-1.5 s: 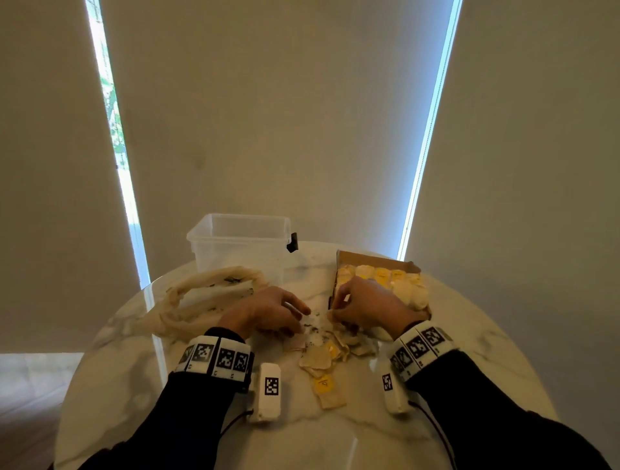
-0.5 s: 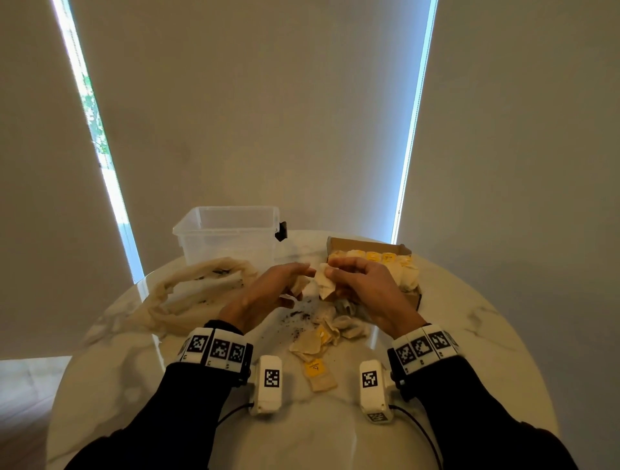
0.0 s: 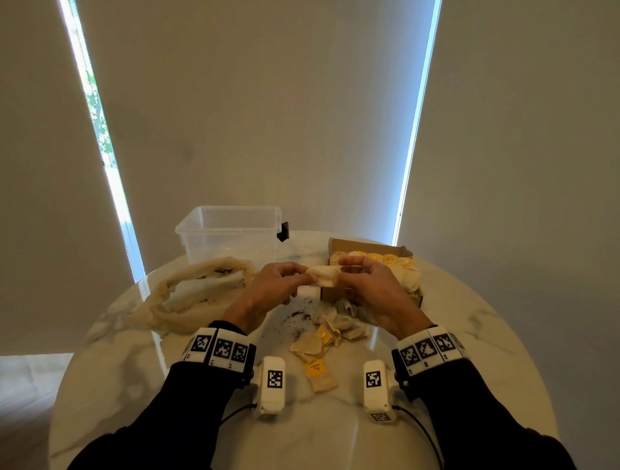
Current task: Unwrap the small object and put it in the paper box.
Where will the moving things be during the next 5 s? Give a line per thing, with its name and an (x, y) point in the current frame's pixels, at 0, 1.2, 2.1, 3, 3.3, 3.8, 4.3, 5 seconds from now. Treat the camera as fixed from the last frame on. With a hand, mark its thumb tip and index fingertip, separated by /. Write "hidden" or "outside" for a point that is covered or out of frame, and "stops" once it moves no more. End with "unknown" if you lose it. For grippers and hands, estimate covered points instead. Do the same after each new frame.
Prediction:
white tea bag: (325, 276) (371, 270) (353, 269) hidden hidden hidden hidden hidden
tea bag with yellow tag: hidden hidden (308, 281) (318, 290) (326, 278) (327, 279) (361, 264) (358, 269)
left hand: (315, 275)/(315, 277) (311, 268)/(314, 277) (295, 281)/(308, 266) (333, 305)/(334, 243) (323, 268)/(324, 265) (321, 278)/(320, 276) (311, 277)/(312, 277) (322, 320)/(328, 296)
right hand: (334, 277)/(335, 261) (374, 265)/(367, 255) (357, 258)/(358, 259) (318, 283)/(322, 280) (334, 265)/(334, 258) (330, 277)/(328, 267) (354, 266)/(353, 256) (348, 266)/(347, 260)

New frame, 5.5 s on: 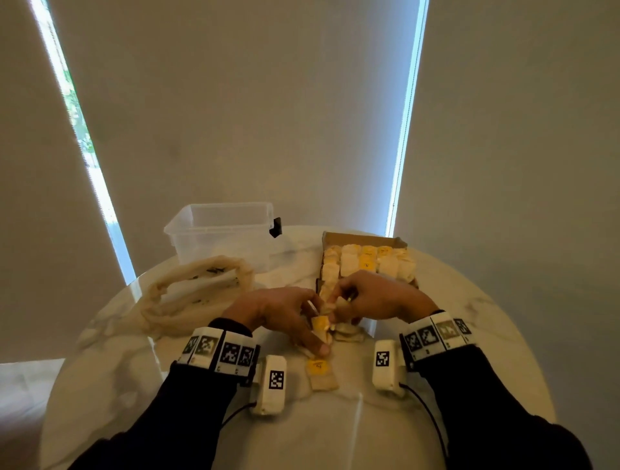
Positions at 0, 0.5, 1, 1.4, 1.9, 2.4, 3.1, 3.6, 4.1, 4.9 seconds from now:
white tea bag: (339, 308) (336, 274) (322, 287) (332, 280) (328, 272) (331, 284) (333, 285) (361, 259) (352, 269) hidden
left hand: (326, 349)/(326, 312) (314, 296)/(317, 293) (320, 275)/(326, 277) (311, 270)/(327, 278) (316, 267)/(317, 272) (326, 267)/(325, 271) (327, 272)/(324, 275) (311, 269)/(311, 275) (311, 268)/(311, 274) (312, 253)/(319, 281)
right hand: (331, 320)/(328, 308) (344, 279)/(344, 269) (332, 288)/(327, 277) (337, 276)/(335, 268) (337, 272)/(337, 266) (338, 270)/(334, 273) (348, 286)/(346, 281) (361, 257)/(359, 247) (357, 270)/(352, 264) (324, 271)/(332, 268)

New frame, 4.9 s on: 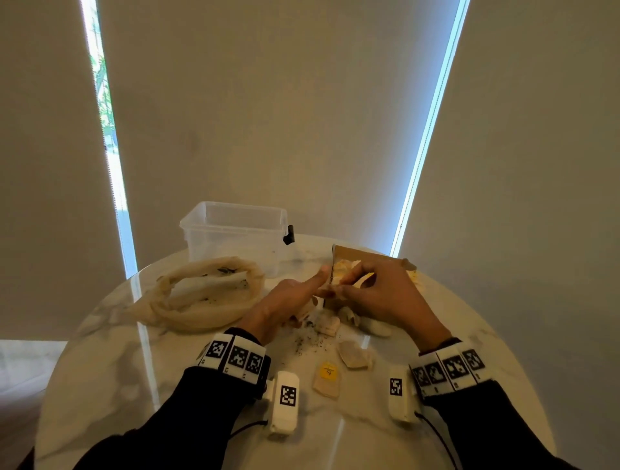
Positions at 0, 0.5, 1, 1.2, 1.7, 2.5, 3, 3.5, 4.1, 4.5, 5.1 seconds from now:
tea bag with yellow tag: (334, 290) (338, 293) (354, 266) (347, 269) (336, 276) (338, 285) hidden hidden hidden hidden hidden
cream tea bag: hidden hidden hidden hidden hidden (307, 291) (312, 294) (332, 286) (346, 279) (337, 278) (339, 286)
left hand: (327, 264)/(328, 293) (331, 278)/(334, 286) (328, 285)/(328, 287) (322, 282)/(322, 286) (320, 285)/(321, 289) (294, 242)/(323, 276) (308, 251)/(328, 303) (320, 260)/(330, 284) (323, 277)/(321, 287) (312, 269)/(316, 282) (280, 244)/(320, 278)
right hand: (337, 284)/(345, 282) (342, 284)/(345, 270) (356, 272)/(355, 265) (350, 275)/(350, 269) (339, 292)/(336, 287) (330, 259)/(330, 259) (321, 289)/(322, 285) (343, 277)/(340, 280) (342, 287)/(352, 272) (341, 284)/(340, 268) (321, 266)/(323, 258)

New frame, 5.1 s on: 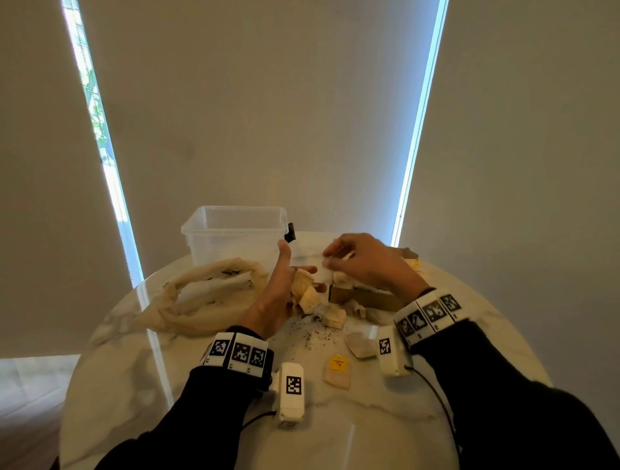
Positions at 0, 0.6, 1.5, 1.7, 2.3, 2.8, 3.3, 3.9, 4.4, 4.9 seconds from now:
tea bag with yellow tag: (302, 283) (341, 263) (334, 280) (381, 248) (382, 281) stops
tea bag with yellow tag: (309, 300) (298, 304) hidden hidden hidden (304, 298) (324, 292) (340, 275) (403, 265) (399, 281)
left hand: (283, 242)/(325, 272) (314, 252)/(326, 282) (330, 278)/(330, 284) (326, 273)/(327, 278) (327, 273)/(328, 279) (311, 248)/(327, 270) (302, 239)/(325, 256) (330, 271)/(333, 275) stops
right hand: (324, 260)/(326, 253) (342, 258)/(347, 257) (338, 277)/(339, 269) (387, 250)/(388, 242) (384, 280)/(382, 271) (391, 260)/(387, 253) (328, 291)/(331, 291) (342, 279)/(346, 260) (408, 260)/(409, 253) (396, 286)/(395, 271)

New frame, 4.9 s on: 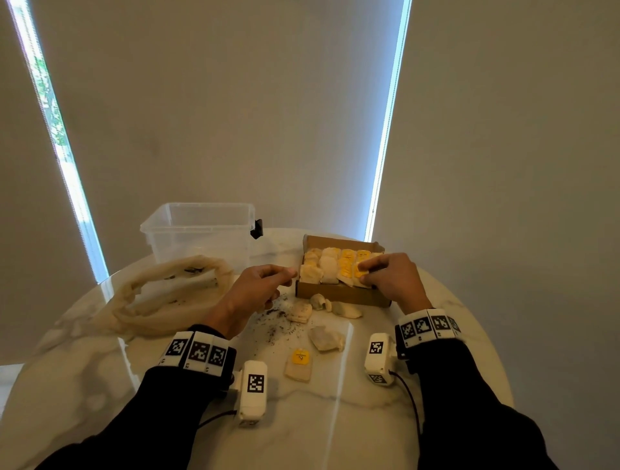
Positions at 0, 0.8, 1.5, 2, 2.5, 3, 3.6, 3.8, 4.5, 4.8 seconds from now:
cream tea bag: hidden (287, 291) (305, 272) (315, 267) (382, 272) (383, 277) hidden hidden hidden hidden
flat tea bag with yellow tag: (298, 364) (298, 364) (298, 364) (298, 364) (298, 364) (298, 364) (298, 364) (298, 364) (302, 359) (305, 341)
crumpled beige tea bag: (325, 338) (325, 338) (325, 338) (325, 338) (325, 338) (325, 338) (325, 338) (319, 343) (306, 334) hidden
folded beige tea bag: (347, 310) (347, 310) (347, 310) (347, 310) (347, 310) (347, 310) (347, 310) (347, 310) (342, 309) (342, 279)
left hand: (291, 267)/(295, 272) (257, 233)/(292, 247) (295, 271)/(297, 263) (299, 271)/(301, 266) (294, 269)/(300, 267) (294, 270)/(300, 269) (312, 354)/(329, 326) (314, 353)/(325, 336) (320, 359)/(324, 340) (311, 329)/(311, 320)
right hand: (359, 279)/(358, 265) (281, 297)/(286, 282) (314, 261)/(312, 256) (321, 254)/(325, 245) (386, 262)/(380, 259) (380, 262)/(376, 254) (353, 262)/(352, 258) (345, 301)/(336, 290) (349, 313)/(356, 312) (347, 268)/(347, 276)

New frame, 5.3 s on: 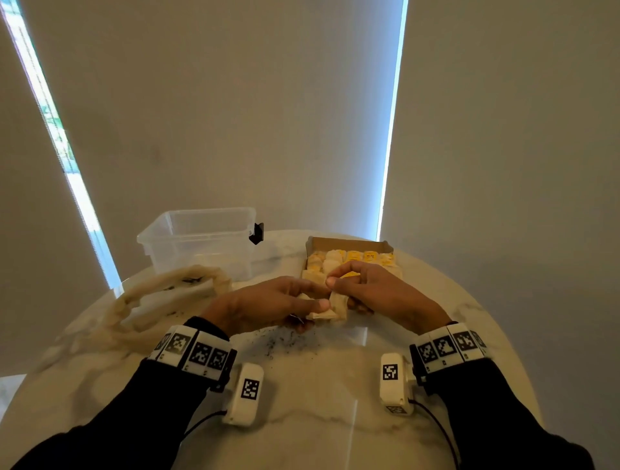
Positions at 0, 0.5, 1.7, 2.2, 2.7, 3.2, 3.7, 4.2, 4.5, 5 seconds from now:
flat tea bag with yellow tag: (325, 313) (320, 310) (310, 297) (298, 294) (288, 280) (302, 268) (299, 280) (295, 289) (300, 279) (301, 285)
folded beige tea bag: (338, 300) (325, 293) (308, 276) (309, 275) hidden hidden hidden hidden hidden hidden
left hand: (327, 305)/(337, 299) (316, 300)/(321, 305) (301, 288)/(297, 281) (296, 281)/(293, 279) (281, 272)/(291, 275) (283, 263)/(300, 277) (292, 275)/(295, 282) (287, 279)/(287, 290) (285, 264)/(293, 270) (298, 281)/(301, 292)
right hand: (329, 280)/(329, 279) (328, 292)/(335, 286) (307, 284)/(305, 276) (304, 265)/(302, 268) (300, 281)/(295, 256) (314, 262)/(314, 254) (307, 272)/(305, 263) (289, 289)/(291, 278) (301, 270)/(300, 268) (306, 274)/(307, 264)

